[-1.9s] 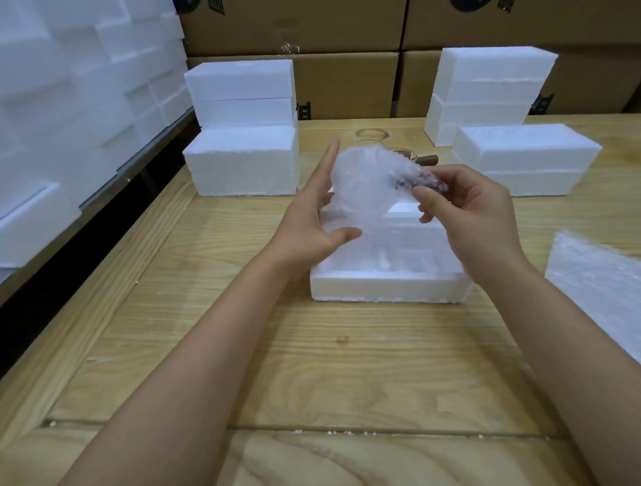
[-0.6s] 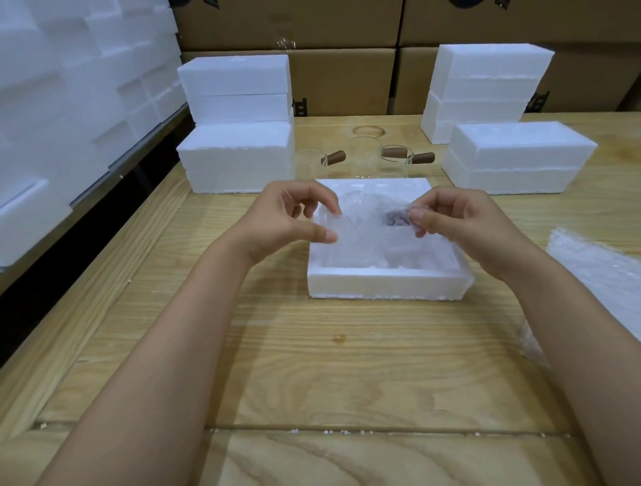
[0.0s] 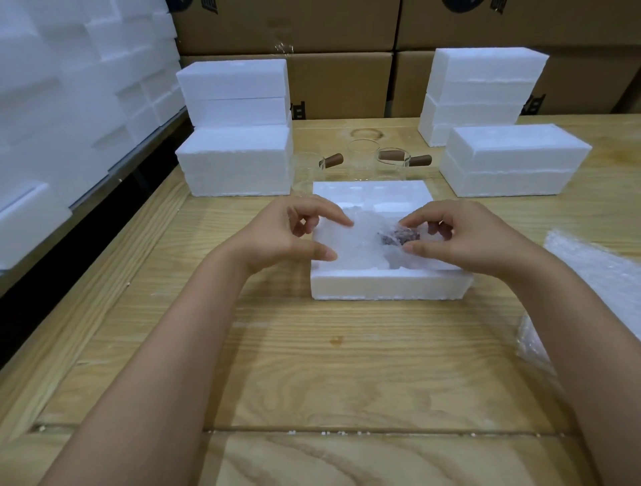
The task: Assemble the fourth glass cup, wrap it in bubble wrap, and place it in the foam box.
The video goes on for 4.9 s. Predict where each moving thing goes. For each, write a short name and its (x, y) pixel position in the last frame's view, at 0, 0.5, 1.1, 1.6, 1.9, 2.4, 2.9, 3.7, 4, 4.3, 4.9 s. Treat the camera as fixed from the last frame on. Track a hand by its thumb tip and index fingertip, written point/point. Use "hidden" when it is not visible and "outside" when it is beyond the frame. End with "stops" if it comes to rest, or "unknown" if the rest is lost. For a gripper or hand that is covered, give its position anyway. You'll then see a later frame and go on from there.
white foam box base: (391, 271) (391, 271) (391, 271) (391, 271) (391, 271) (391, 271) (390, 286) (389, 244) (380, 227) (365, 219) (231, 128)
white foam box lid: (371, 195) (371, 195) (399, 186) (393, 226) (394, 228) (395, 235) (395, 234) (391, 200) (382, 186) (370, 177) (225, 88)
left hand: (337, 265)/(353, 230) (299, 189)/(317, 194) (306, 179)/(308, 175) (315, 240)/(297, 230) (310, 251)/(336, 203) (311, 276)/(332, 244) (326, 297)/(349, 207) (324, 245)/(316, 176) (318, 219)/(320, 184) (313, 196)/(313, 163) (178, 96)/(184, 82)
right hand: (397, 244)/(398, 229) (450, 184)/(432, 192) (476, 156)/(457, 164) (475, 234)/(445, 172) unknown

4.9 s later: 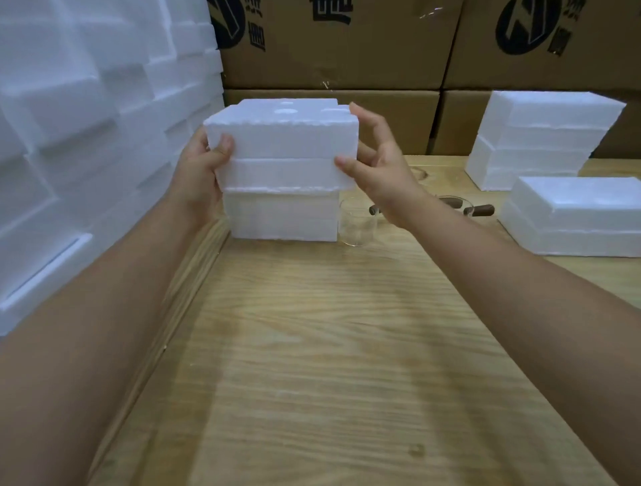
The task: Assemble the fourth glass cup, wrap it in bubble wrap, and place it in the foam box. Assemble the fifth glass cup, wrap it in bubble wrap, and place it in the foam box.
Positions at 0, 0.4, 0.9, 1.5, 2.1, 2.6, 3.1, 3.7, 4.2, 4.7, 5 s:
white foam box lid: (283, 132) (277, 142) stops
glass cup with wooden handle: (454, 211) (454, 211) (454, 211) (454, 211) (447, 223) (440, 265) (412, 276) (423, 275) (431, 289) (423, 278) (418, 279)
left hand: (234, 140)/(239, 124) (226, 129)/(235, 129) (290, 190)/(298, 185) (384, 266)/(399, 271) (384, 268)/(398, 272) (440, 289)/(389, 218) (430, 294)/(408, 240) (436, 304)/(419, 240) (428, 308)/(430, 249) (422, 299)/(417, 242) (425, 304)/(412, 242)
right hand: (335, 163)/(348, 117) (320, 170)/(335, 128) (404, 212)/(405, 206) (495, 238)/(515, 199) (485, 211)/(484, 215) (480, 239)/(476, 238) (486, 251)/(466, 273) (470, 252)/(457, 255) (427, 248)/(464, 261) (394, 301)/(440, 255) (425, 273)/(438, 262)

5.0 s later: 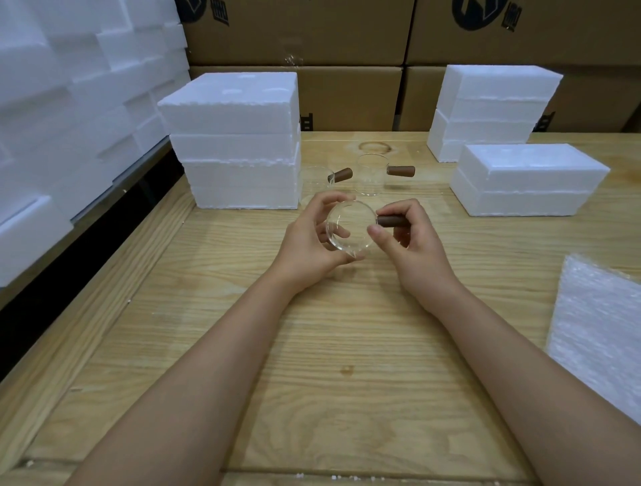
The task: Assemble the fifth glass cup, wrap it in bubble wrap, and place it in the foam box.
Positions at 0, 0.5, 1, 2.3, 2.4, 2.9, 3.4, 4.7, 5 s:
glass cup with wooden handle: (352, 227) (363, 239) (356, 228) (360, 224) (361, 226) (365, 227) (347, 220) (365, 225) (361, 226)
left hand: (368, 257)/(353, 200) (376, 260)/(372, 209) (357, 251)/(357, 200) (377, 255)/(362, 199) (377, 258)/(363, 201) (366, 261)/(363, 206) (365, 247)/(348, 196) (372, 253)/(364, 205) (376, 256)/(361, 208)
right hand: (366, 228)/(376, 217) (365, 210)/(389, 227) (330, 250)/(376, 214) (380, 197)/(382, 207) (377, 197)/(384, 210) (328, 232)/(377, 212) (342, 233)/(358, 204) (330, 227)/(382, 214) (375, 200)/(384, 221)

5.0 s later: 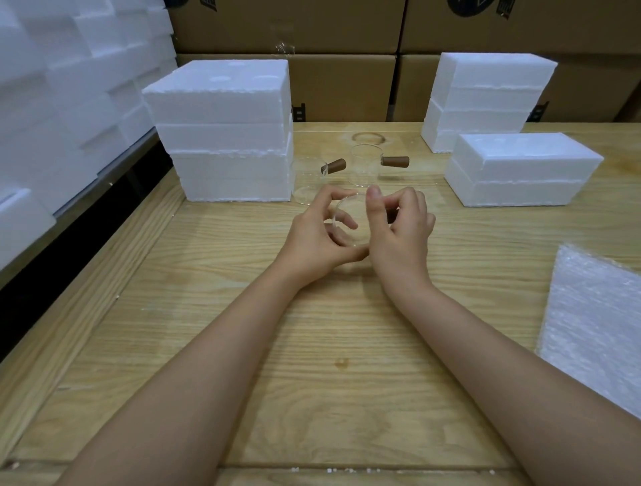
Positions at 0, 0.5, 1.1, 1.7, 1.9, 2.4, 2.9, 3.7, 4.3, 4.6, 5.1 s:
glass cup with wooden handle: (355, 217) (356, 217) (354, 212) (350, 202) (356, 193) (349, 189) (366, 181) (366, 184) (367, 185) stops
left hand: (370, 248)/(355, 199) (375, 249)/(355, 191) (337, 187)/(362, 199) (330, 184)/(356, 193) (337, 183)/(362, 196) (342, 192)/(358, 189) (341, 183)/(356, 178) (358, 212)/(348, 195) (349, 207)/(361, 198) (352, 209)/(353, 197) (356, 202)/(341, 183)
right hand: (369, 190)/(378, 212) (411, 186)/(395, 207) (404, 185)/(400, 191) (325, 214)/(373, 201) (350, 197)/(376, 197) (351, 197)/(390, 197) (375, 190)/(383, 193) (358, 196)/(388, 190) (392, 188)/(372, 196) (384, 182)/(395, 188) (390, 183)/(369, 197)

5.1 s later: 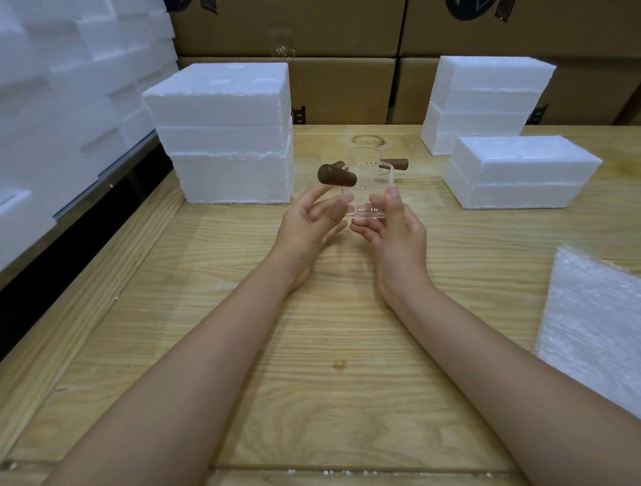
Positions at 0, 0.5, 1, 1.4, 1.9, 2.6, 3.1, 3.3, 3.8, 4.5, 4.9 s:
glass cup with wooden handle: (368, 190) (348, 196) (349, 197) (342, 203) (343, 208) (348, 213) (335, 221) (337, 215) (336, 213) (338, 212) (343, 208)
left hand: (354, 205)/(340, 186) (351, 203)/(341, 190) (345, 192)/(344, 188) (347, 204)/(353, 197) (353, 203)/(351, 203) (357, 208)/(360, 204) (324, 187)/(352, 208) (324, 187)/(355, 202) (325, 186)/(349, 199) (337, 179)/(353, 196) (351, 221)/(342, 180)
right hand: (388, 186)/(367, 199) (377, 190)/(370, 197) (380, 189)/(352, 196) (372, 199)/(356, 206) (389, 188)/(386, 195) (386, 185)/(390, 193) (339, 209)/(336, 192) (335, 213)/(340, 201) (348, 196)/(347, 207) (344, 211)/(350, 198) (381, 187)/(382, 197)

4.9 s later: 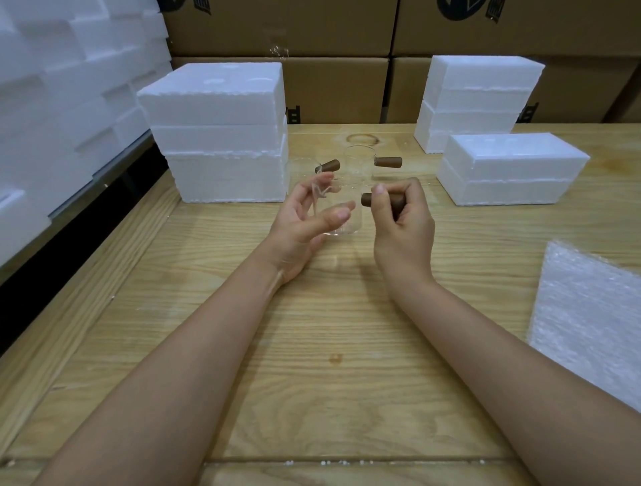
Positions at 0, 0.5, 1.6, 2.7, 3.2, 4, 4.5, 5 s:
glass cup with wooden handle: (338, 204) (338, 203) (342, 209) (340, 209) (347, 209) (341, 215) (352, 227) (357, 235)
left hand: (345, 218)/(337, 178) (357, 231)/(332, 180) (359, 237)/(335, 182) (366, 237)/(330, 184) (362, 239)/(337, 184) (367, 243)/(331, 188) (374, 252)/(344, 208) (376, 261)/(352, 206)
right hand: (375, 184)/(376, 193) (381, 185)/(381, 200) (389, 199)/(374, 209) (394, 189)/(380, 206) (399, 198)/(380, 206) (399, 193)/(382, 203) (397, 199)/(394, 220) (437, 196)/(448, 208)

